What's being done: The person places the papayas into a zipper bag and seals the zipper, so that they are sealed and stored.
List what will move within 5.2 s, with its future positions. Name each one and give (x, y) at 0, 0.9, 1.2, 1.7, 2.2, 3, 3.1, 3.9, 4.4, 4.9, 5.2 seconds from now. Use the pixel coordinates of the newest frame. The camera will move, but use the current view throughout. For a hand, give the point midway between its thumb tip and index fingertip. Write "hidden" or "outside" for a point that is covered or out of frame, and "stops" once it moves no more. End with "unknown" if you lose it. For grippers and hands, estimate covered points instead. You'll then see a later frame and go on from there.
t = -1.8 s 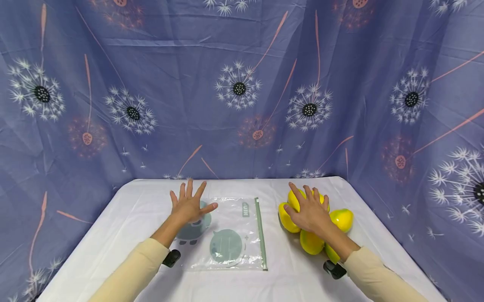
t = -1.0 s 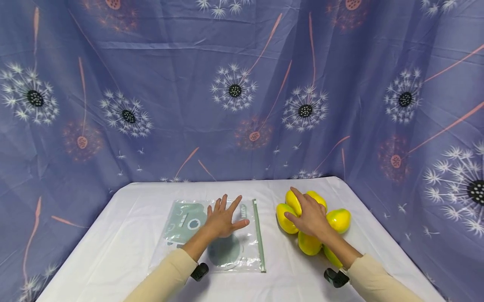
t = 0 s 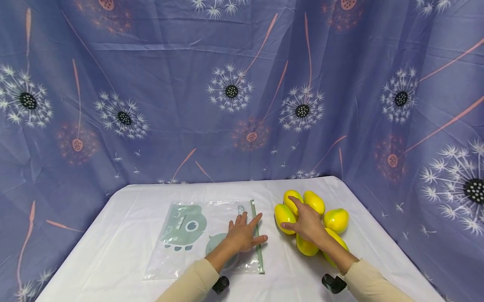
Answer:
yellow papaya: (285, 219) (285, 219) (285, 219) (285, 219) (285, 219) (277, 214) (277, 213) (263, 214) (261, 215) (258, 217) (255, 218)
left hand: (264, 228) (263, 231) (261, 231) (258, 225) (252, 221) (248, 224) (248, 224) (247, 217) (244, 214) (243, 211) (240, 211)
right hand: (287, 212) (286, 218) (286, 219) (285, 219) (285, 219) (279, 215) (278, 214) (268, 215) (266, 216) (261, 217) (257, 217)

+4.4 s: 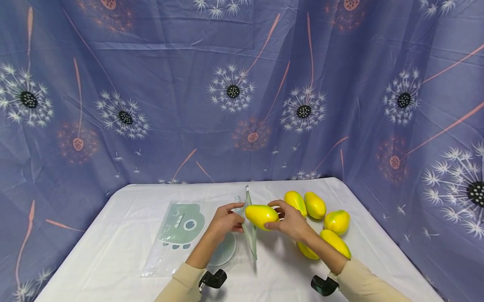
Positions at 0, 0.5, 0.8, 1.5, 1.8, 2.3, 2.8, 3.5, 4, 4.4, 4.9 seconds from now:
yellow papaya: (262, 216) (259, 218) (255, 219) (255, 221) (251, 219) (246, 218) (243, 219) (238, 222) (237, 226) stops
left hand: (244, 214) (244, 212) (241, 212) (233, 213) stops
right hand: (267, 217) (262, 218) (258, 218) (258, 221) (256, 220) (248, 218) (246, 220) (243, 223) (269, 204) (291, 192) (298, 196)

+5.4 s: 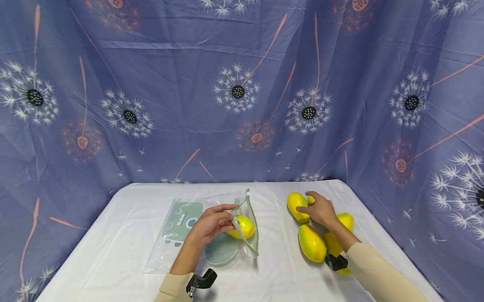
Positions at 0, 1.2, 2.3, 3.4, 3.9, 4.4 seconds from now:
yellow papaya: (312, 243) (312, 243) (312, 244) (299, 234) (281, 226) (268, 225)
right hand: (304, 203) (305, 224) (303, 233) (293, 225) (277, 217) (265, 216)

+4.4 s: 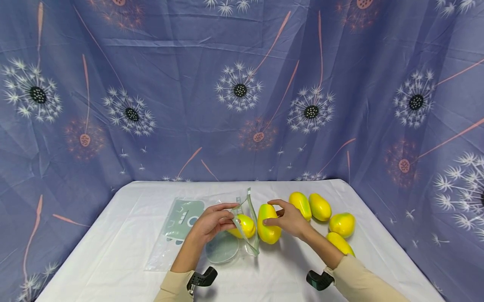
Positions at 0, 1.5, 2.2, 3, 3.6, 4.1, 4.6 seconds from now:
yellow papaya: (269, 224) (255, 226) (253, 228) (252, 229) (248, 228) (243, 228) (238, 229)
right hand: (266, 215) (251, 217) (252, 220) (256, 226) (252, 225) (249, 225) (247, 227)

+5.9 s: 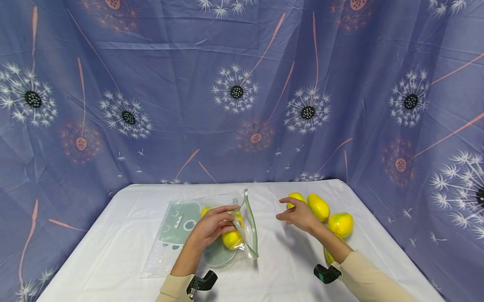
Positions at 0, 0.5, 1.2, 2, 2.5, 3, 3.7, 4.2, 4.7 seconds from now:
yellow papaya: (297, 206) (297, 206) (297, 206) (298, 208) (297, 208) (297, 208) (295, 209) (293, 207) (284, 204)
right hand: (279, 212) (298, 207) (303, 210) (304, 208) (302, 208) (301, 208) (299, 210) (297, 208) (289, 206)

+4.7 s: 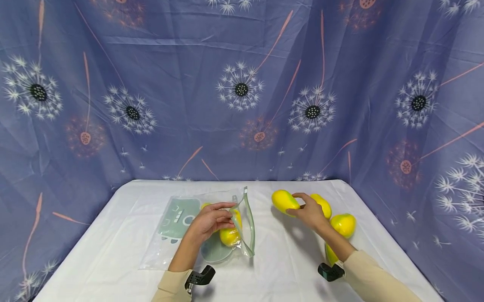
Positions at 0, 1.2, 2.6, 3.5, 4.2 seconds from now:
yellow papaya: (287, 203) (261, 214) (250, 217) (245, 214) (240, 212)
right hand: (291, 205) (266, 215) (252, 218) (251, 218) (248, 215)

